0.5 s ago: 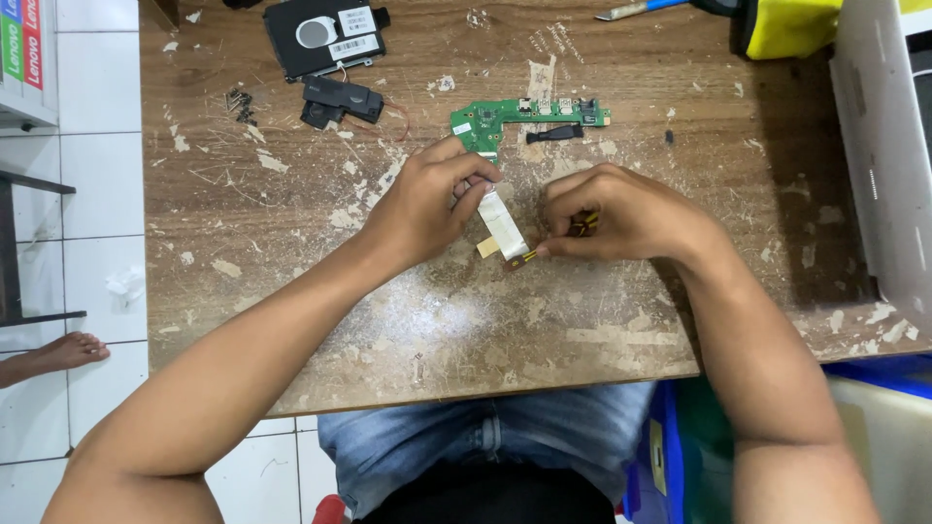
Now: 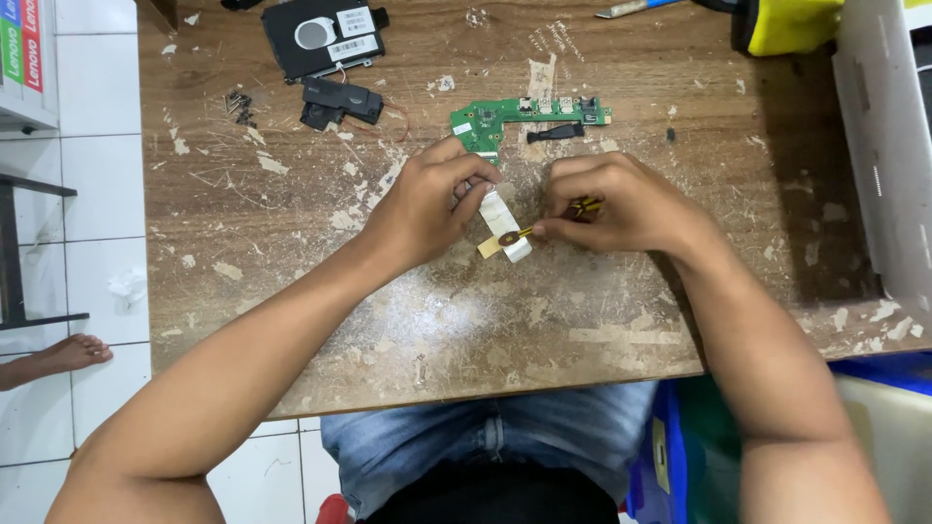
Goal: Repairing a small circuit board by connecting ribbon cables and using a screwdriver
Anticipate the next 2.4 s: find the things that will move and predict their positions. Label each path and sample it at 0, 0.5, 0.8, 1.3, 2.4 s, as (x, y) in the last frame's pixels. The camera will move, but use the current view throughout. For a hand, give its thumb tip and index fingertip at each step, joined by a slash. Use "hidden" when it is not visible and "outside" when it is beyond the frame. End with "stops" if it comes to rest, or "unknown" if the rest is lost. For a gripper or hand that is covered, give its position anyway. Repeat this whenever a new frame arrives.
white flat ribbon cable: (501, 223) (502, 221) (502, 224) (503, 224) (508, 189)
small yellow and black brush tool: (562, 218) (572, 229) (570, 240) (572, 235) (574, 212)
left hand: (480, 187)/(495, 185) (482, 189)/(496, 186) (479, 189)/(494, 187) (481, 191)/(495, 188) (484, 164)/(499, 149)
right hand: (543, 236)/(559, 234) (555, 246)/(569, 247) (557, 253)/(573, 251) (562, 249)/(579, 248) (549, 257)/(555, 226)

